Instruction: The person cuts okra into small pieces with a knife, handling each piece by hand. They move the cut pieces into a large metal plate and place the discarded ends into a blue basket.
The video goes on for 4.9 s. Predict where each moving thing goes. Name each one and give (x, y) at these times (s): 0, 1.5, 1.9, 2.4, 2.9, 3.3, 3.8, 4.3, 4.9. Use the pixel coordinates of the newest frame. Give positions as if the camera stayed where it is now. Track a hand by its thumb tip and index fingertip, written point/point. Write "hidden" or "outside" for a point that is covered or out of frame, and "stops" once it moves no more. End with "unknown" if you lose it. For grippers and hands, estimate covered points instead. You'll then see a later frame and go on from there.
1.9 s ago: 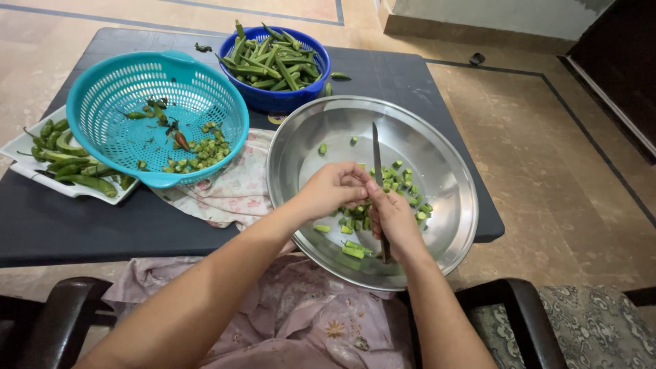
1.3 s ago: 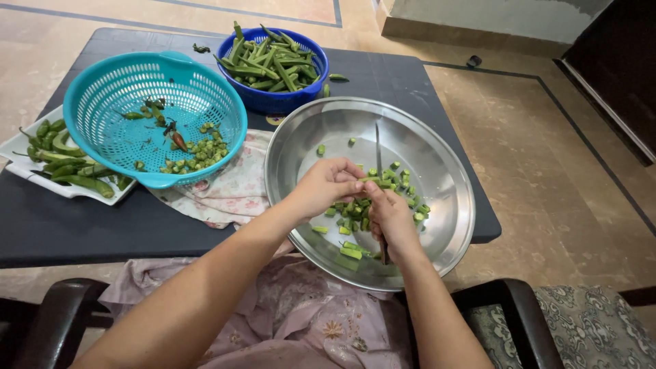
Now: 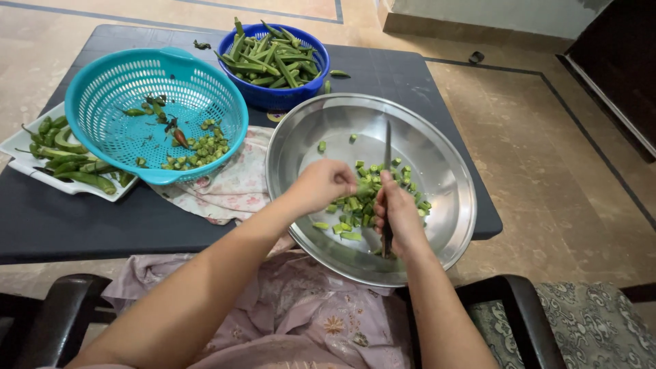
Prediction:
kitchen knife with wooden handle: (387, 187) (383, 197) (386, 190) (385, 190) (379, 187) (405, 209) (442, 195) (385, 191) (388, 187)
short okra segment: (352, 236) (352, 236) (351, 233) (368, 180) (370, 176) hidden hidden hidden hidden
left hand: (353, 191)/(351, 186) (358, 185)/(354, 178) (348, 232)/(352, 223) (358, 189)/(356, 184) (365, 188)/(369, 182) (362, 192)/(361, 183) (378, 246)/(378, 238) (370, 190)/(374, 185) (360, 190)/(366, 181)
right hand: (385, 173)/(381, 200) (378, 178)/(379, 210) (402, 171)/(381, 204) (380, 177)/(380, 200) (374, 180)/(376, 206) (408, 175)/(395, 214) (455, 172)/(432, 208) (375, 188)/(380, 209) (388, 182)/(395, 217)

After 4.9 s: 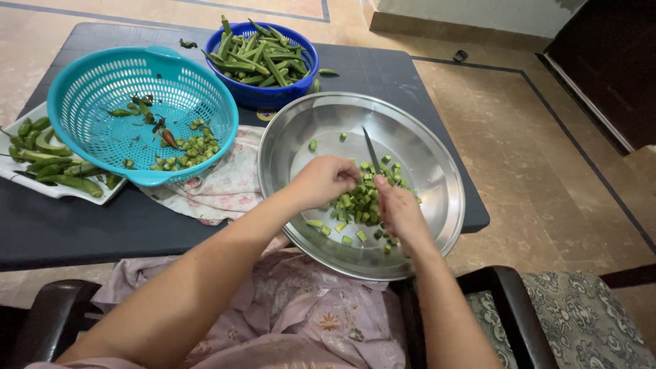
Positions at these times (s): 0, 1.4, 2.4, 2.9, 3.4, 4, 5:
kitchen knife with wooden handle: (379, 182) (425, 169) (439, 173) (445, 174) (432, 178) (356, 180) (366, 191)
turquoise plastic colander: (142, 115) (142, 115) (142, 115) (142, 115) (142, 115) (142, 115) (148, 130)
pile of chopped okra: (362, 200) (369, 208) (377, 221) (379, 223) (377, 227) (375, 242) (375, 242)
left hand: (352, 186)/(357, 177) (365, 151)/(369, 168) (343, 168)/(323, 162) (372, 155)/(366, 157) (397, 156)/(396, 162) (269, 142)/(259, 103) (227, 91)/(240, 70)
right hand: (380, 177)/(387, 212) (435, 155)/(416, 175) (454, 162)/(428, 178) (458, 166)/(435, 173) (431, 186)/(426, 178) (359, 185)/(360, 161) (305, 84)/(307, 90)

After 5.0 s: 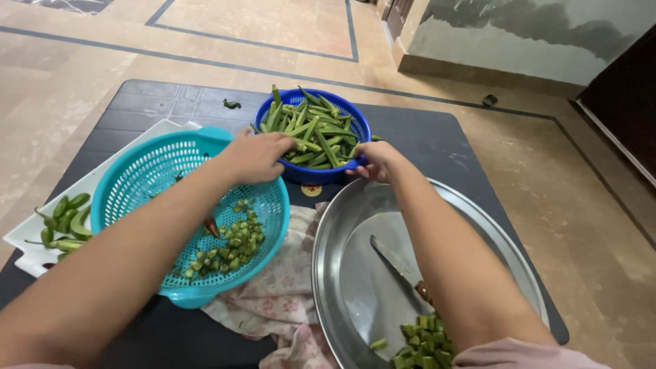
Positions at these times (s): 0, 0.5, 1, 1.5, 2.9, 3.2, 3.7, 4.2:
turquoise plastic colander: (191, 215) (200, 228) (93, 207) (64, 238) (52, 228) stops
dark blue basket of whole okra: (313, 135) (320, 140) (292, 160) (240, 263) (232, 309) (270, 295) stops
large round steel plate: (425, 287) (425, 287) (425, 287) (425, 287) (445, 297) (459, 289) stops
pale green okra pod: (367, 164) (367, 164) (367, 164) (367, 164) (367, 164) (367, 164) (361, 155) (355, 146)
left hand: (278, 168)/(292, 144) (232, 159)/(248, 145) (61, 142)/(67, 117) (11, 178)/(26, 160) (270, 233)/(277, 223) (317, 186)/(325, 182) (357, 167)/(358, 165) (350, 158)/(346, 157)
right hand: (355, 153)/(355, 157) (363, 155)/(361, 157) (356, 160)/(352, 155) (304, 205)/(284, 197) (511, 261)/(503, 223) (457, 213)/(451, 196) (385, 155)/(382, 143) (374, 153)/(376, 148)

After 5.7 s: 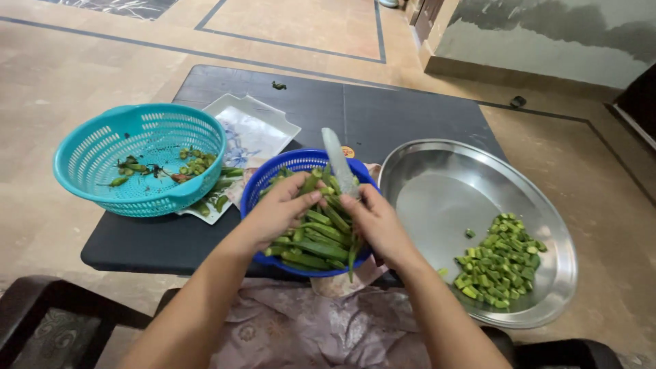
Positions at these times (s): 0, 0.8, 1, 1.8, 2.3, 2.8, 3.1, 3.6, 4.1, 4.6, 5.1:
kitchen knife with wooden handle: (348, 188) (335, 174) (319, 156) (259, 135) (270, 123) (265, 153) (251, 128) (254, 127) (253, 128) (268, 119) (258, 123)
pale green okra pod: (310, 187) (320, 178) (306, 162) (174, 128) (221, 117) (204, 122) (207, 128) (200, 138) (200, 138) (182, 133) hidden
small green okra pod: hidden hidden hidden hidden hidden hidden hidden (213, 119) (196, 111) (232, 124) (222, 125)
left hand: (318, 196)/(322, 192) (330, 193)/(330, 185) (319, 176)/(318, 166) (178, 141)/(181, 138) (232, 134)/(225, 124) (226, 134)/(217, 126) (231, 138)/(218, 131) (207, 122)/(209, 116) (189, 123)/(200, 119) (179, 129)/(181, 124) (219, 119)/(227, 129)
right hand: (346, 199)/(344, 199) (341, 189)/(341, 211) (322, 165)/(312, 186) (248, 149)/(264, 135) (246, 134)/(264, 135) (235, 124)/(255, 147) (236, 121)/(254, 146) (239, 123)/(255, 146) (231, 132)/(249, 147) (244, 130)/(248, 132) (234, 123)/(248, 141)

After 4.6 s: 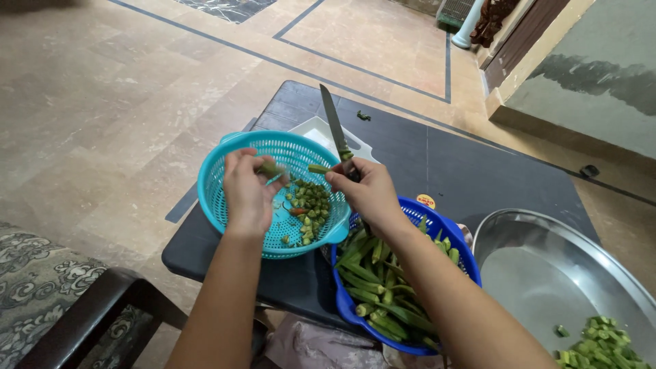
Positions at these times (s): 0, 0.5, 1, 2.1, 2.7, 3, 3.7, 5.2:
kitchen knife with wooden handle: (347, 162) (337, 164) (334, 155) (412, 190) (537, 249) (547, 273) (456, 220) (372, 189)
pale green okra pod: (269, 169) hidden hidden (273, 175) hidden hidden hidden (497, 269)
small green okra pod: (319, 168) (311, 170) (316, 166) hidden hidden hidden hidden (508, 279)
slender green okra pod: hidden hidden hidden hidden hidden hidden (413, 210) (366, 194)
left hand: (260, 158)/(261, 152) (307, 161)/(312, 172) (311, 159)/(316, 167) (279, 177)/(267, 179) (489, 233)/(487, 231) (493, 266)/(493, 265) (409, 226)/(396, 219) (358, 205)/(354, 195)
right hand: (328, 175)/(329, 176) (321, 167)/(328, 186) (327, 153)/(314, 173) (431, 204)/(415, 192) (539, 270)/(541, 243) (547, 292)/(550, 268) (456, 228)/(451, 213) (369, 191)/(370, 223)

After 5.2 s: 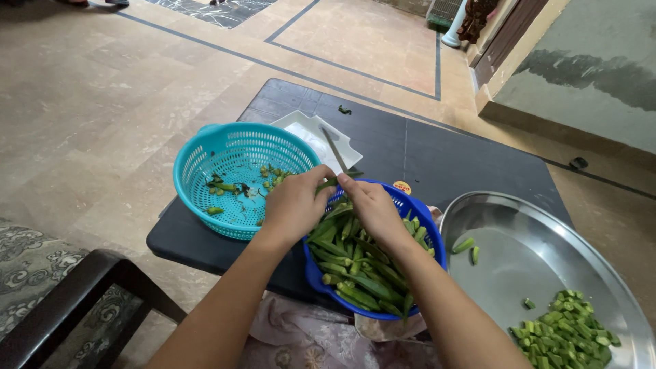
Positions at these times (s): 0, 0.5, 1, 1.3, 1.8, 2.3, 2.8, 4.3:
kitchen knife with wooden handle: (346, 174) (335, 170) (322, 167) (317, 166) (361, 178) (504, 232) (461, 222) (321, 174)
slender green okra pod: (340, 178) (262, 160) (298, 164) (286, 163) (304, 154) (476, 227) hidden (467, 240)
left hand: (333, 188)/(330, 179) (259, 155)/(254, 152) (284, 165)/(290, 167) (270, 163)/(272, 164) (296, 158)/(291, 154) (467, 223)/(472, 213) (414, 235)/(398, 217) (272, 179)/(261, 153)
right hand: (343, 175)/(346, 207) (311, 182)/(340, 181) (301, 166)/(318, 183) (298, 168)/(322, 186) (342, 178)/(371, 175) (504, 214)/(502, 236) (462, 206)/(460, 223) (323, 168)/(331, 192)

